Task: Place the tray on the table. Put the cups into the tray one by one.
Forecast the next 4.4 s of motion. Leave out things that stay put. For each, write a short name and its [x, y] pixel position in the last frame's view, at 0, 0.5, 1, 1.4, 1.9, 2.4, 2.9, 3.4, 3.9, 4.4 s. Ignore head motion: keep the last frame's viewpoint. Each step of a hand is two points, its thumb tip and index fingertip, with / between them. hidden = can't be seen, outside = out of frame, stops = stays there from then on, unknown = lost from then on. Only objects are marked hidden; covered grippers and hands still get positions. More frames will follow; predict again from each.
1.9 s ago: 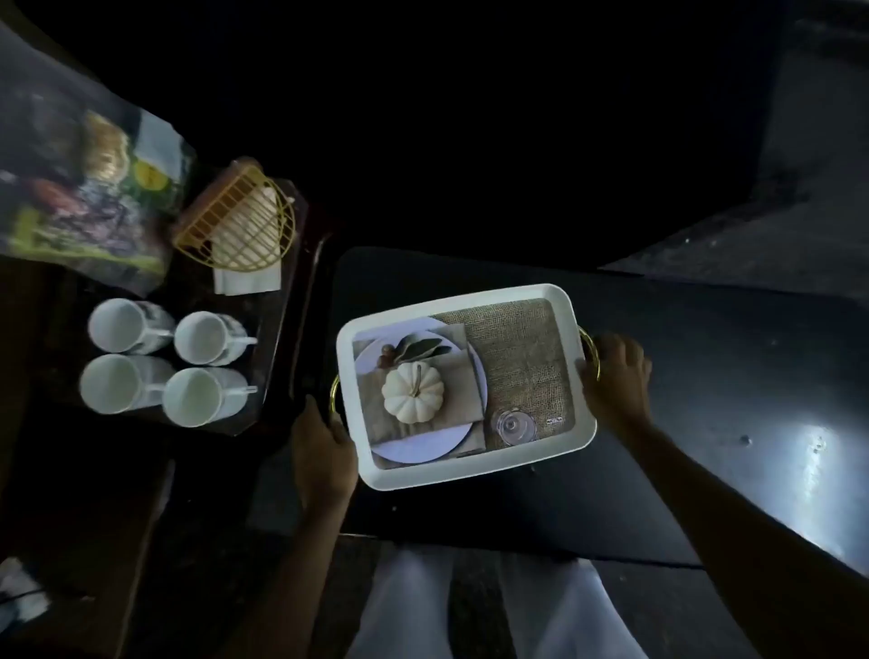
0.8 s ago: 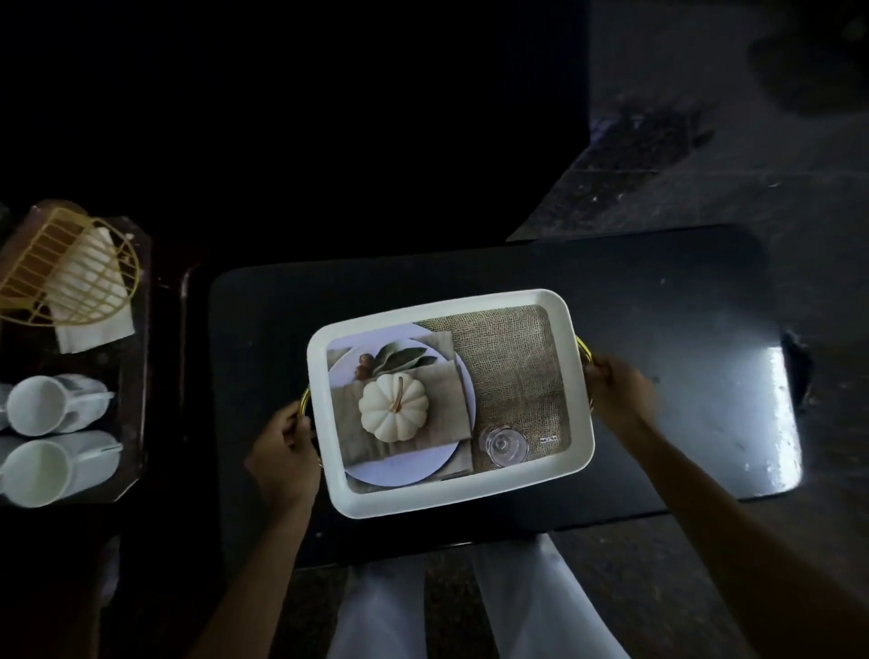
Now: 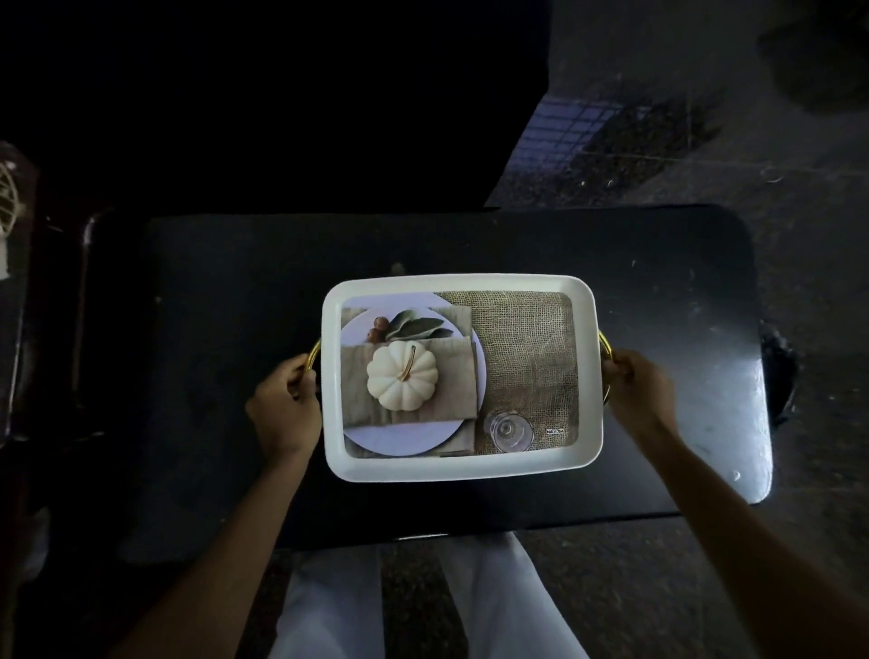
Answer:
plain white cup: outside outside outside outside outside outside [186, 414] [361, 426] [365, 435] [360, 436]
left hand: [306, 372]/[305, 356] [289, 375]/[286, 357] [33, 476]/[25, 441] outside outside outside [2, 416]/[148, 398] [269, 405]/[332, 411] [285, 414]/[336, 423] [260, 419]/[316, 417]
right hand: [612, 364]/[603, 366] [609, 354]/[617, 340] [340, 394]/[337, 372] [16, 411]/[9, 397] outside outside [233, 417]/[230, 415] [402, 429]/[401, 426] [403, 438]/[401, 436] [399, 433]/[399, 420]

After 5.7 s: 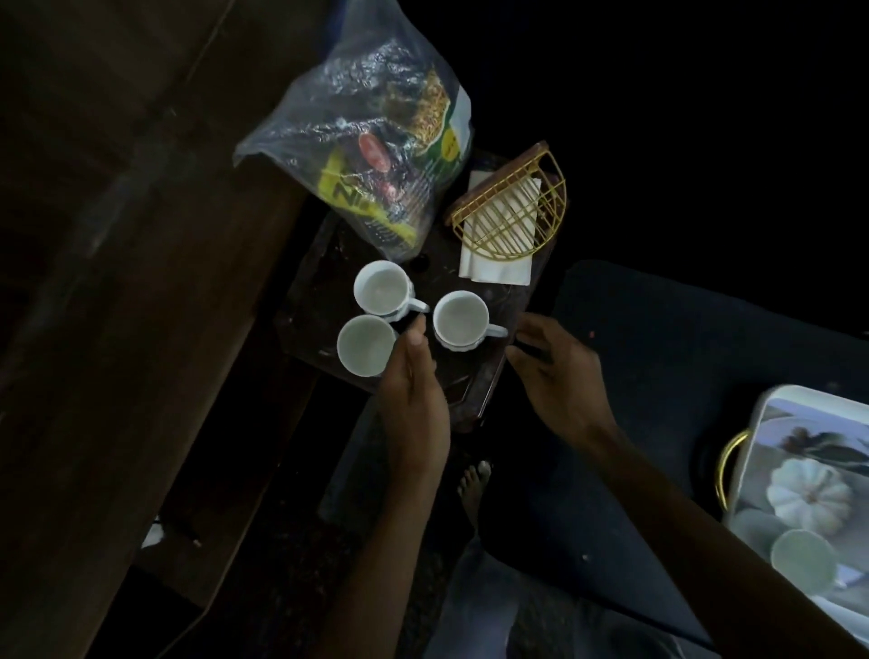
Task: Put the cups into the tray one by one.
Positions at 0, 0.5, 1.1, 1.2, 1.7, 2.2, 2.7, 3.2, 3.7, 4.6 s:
small patterned white cup: [460, 321] [462, 324] [556, 379] [585, 392] [792, 470] [828, 495] [801, 492] stops
left hand: [410, 336]/[420, 314] [412, 327]/[430, 311] [488, 358]/[525, 355] [534, 374]/[562, 369] [770, 443]/[809, 450] [823, 465]/outside [792, 463]/[822, 478] [781, 457]/[785, 451] [614, 448]/[616, 413] [277, 344]/[321, 324]
right hand: [511, 351]/[516, 318] [494, 335]/[493, 329] [592, 394]/[594, 390] [621, 409]/[622, 404] [841, 492]/[833, 485] [868, 508]/[855, 503] [842, 506]/[831, 500] outside [769, 480]/[768, 454] [412, 374]/[411, 349]

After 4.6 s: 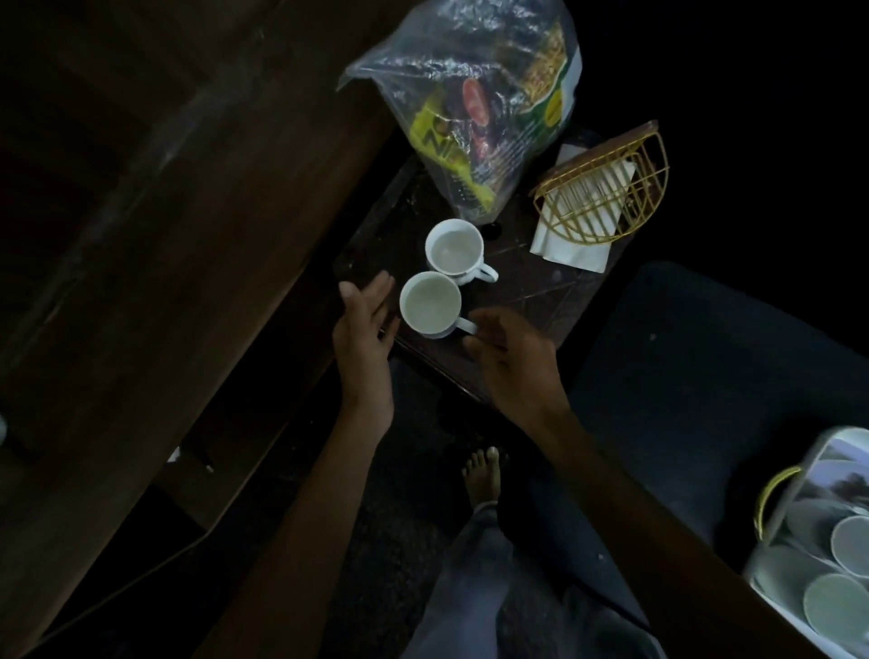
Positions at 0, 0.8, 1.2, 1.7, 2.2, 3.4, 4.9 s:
plain white cup: [430, 304] [463, 324] [559, 361] [734, 455] outside [862, 638] hidden
left hand: [346, 283]/[387, 272] [357, 304]/[434, 299] [465, 330]/[538, 335] [714, 425]/[739, 427] outside outside [409, 255]/[400, 237]
right hand: [470, 340]/[473, 315] [501, 350]/[499, 338] [601, 396]/[598, 383] [779, 491]/[781, 482] outside outside [497, 314]/[518, 274]

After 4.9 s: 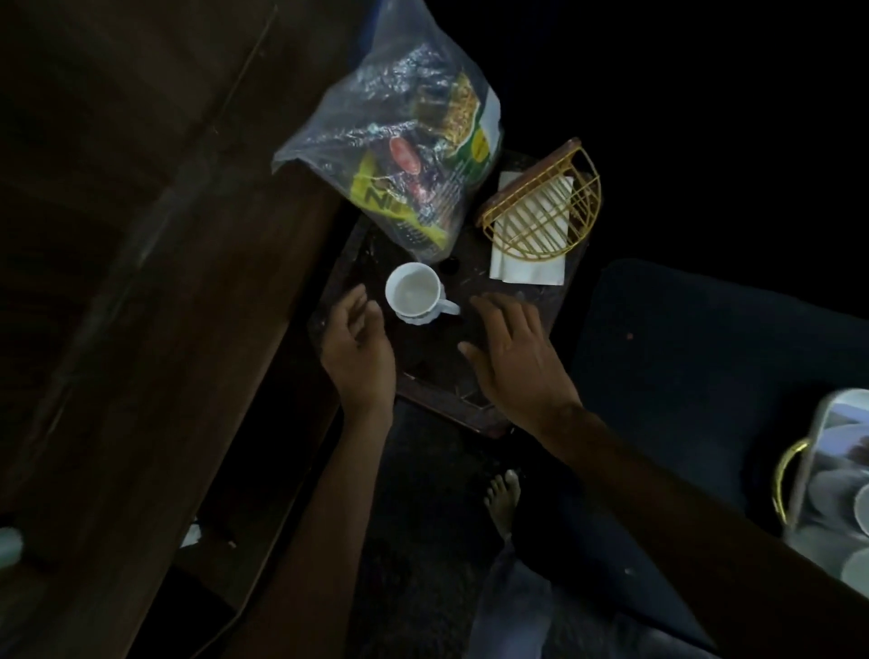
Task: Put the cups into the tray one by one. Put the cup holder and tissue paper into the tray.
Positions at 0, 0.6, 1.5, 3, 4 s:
small patterned white cup: [415, 294] [430, 305] [735, 437] outside outside
left hand: [370, 305]/[360, 289] [396, 304]/[400, 295] [719, 432]/[744, 423] outside [622, 335]/[599, 269]
right hand: [465, 344]/[479, 302] [471, 313]/[468, 311] [811, 466]/[800, 456] outside [711, 377]/[775, 303]

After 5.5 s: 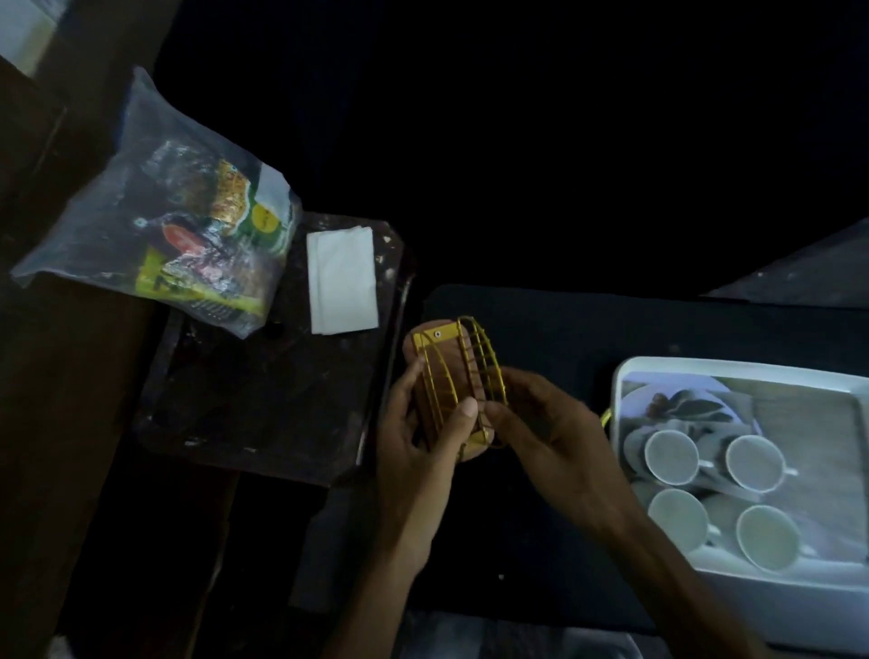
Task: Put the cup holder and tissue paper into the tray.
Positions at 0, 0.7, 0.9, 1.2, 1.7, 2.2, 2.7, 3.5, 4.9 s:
gold wire holder with wooden base: [455, 387] outside outside outside [868, 504] [850, 497] stops
white folded tissue paper: [342, 280] [342, 280] [342, 280] [342, 280] [342, 280] [342, 280] [342, 280] [351, 281] [614, 412]
left hand: [478, 403]/[436, 354] outside outside outside outside outside/[847, 422] [527, 406]/[490, 351] [349, 338]/[332, 313] [556, 358]/[545, 337]
right hand: [492, 407]/[481, 372] outside outside outside outside outside [583, 433]/[608, 365] [371, 310]/[398, 306] [632, 433]/[634, 429]

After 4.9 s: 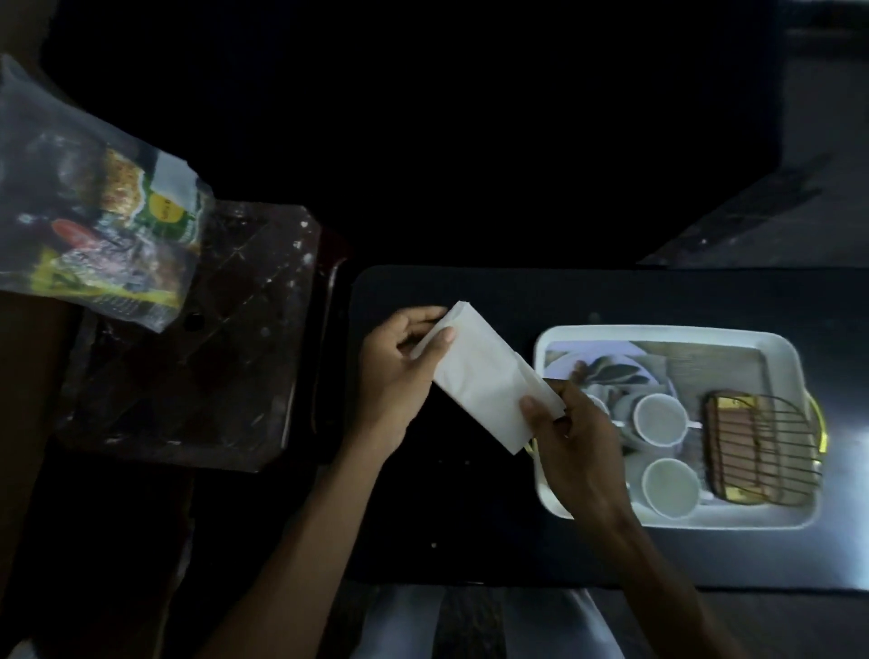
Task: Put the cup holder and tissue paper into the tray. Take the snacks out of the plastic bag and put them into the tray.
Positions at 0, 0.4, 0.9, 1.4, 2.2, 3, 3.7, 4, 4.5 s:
white folded tissue paper: [489, 376] [702, 415] [823, 438] [784, 433] stops
clear plastic bag of snacks: [98, 211] [98, 211] [98, 211] [98, 211] [98, 211] [98, 211] [113, 160] [411, 406] outside
left hand: [452, 330]/[443, 310] [688, 356]/[679, 347] [794, 391]/[806, 381] [758, 397]/[770, 373] [520, 407]/[477, 344] outside outside unknown
right hand: [526, 397]/[527, 393] [745, 440]/[746, 432] [848, 495]/[860, 480] [796, 483]/[805, 467] [528, 412]/[557, 339] [227, 369]/[286, 295] [297, 368]/[292, 370] [363, 303]/[385, 383] unknown

